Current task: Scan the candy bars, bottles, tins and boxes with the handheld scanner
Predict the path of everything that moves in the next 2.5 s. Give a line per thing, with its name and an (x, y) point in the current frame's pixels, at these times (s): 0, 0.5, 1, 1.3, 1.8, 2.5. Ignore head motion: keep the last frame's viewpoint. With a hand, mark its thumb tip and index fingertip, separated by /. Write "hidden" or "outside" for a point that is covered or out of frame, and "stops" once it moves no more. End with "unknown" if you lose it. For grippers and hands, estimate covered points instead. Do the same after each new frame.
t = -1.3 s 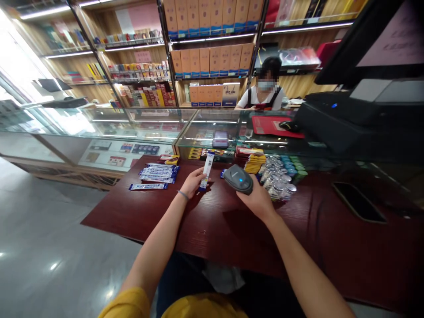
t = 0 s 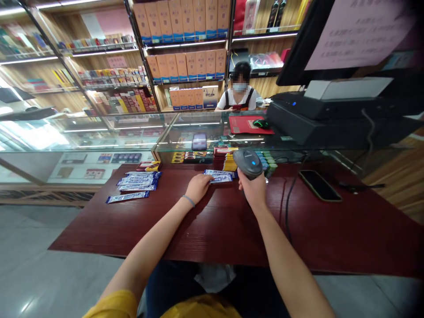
gray handheld barcode scanner: (249, 163) (251, 162) (248, 163) (235, 171) (214, 186) (214, 185)
blue and white candy bar: (128, 197) (128, 197) (128, 197) (128, 197) (130, 196) (150, 177)
left hand: (209, 183)/(214, 181) (215, 181)/(222, 179) (212, 180)/(218, 176) (171, 186)/(177, 178) (125, 201)/(130, 192) (149, 177)/(152, 178)
right hand: (237, 170)/(243, 171) (239, 168)/(246, 165) (236, 170)/(243, 168) (224, 178)/(230, 173) (207, 197)/(210, 187) (209, 195)/(214, 184)

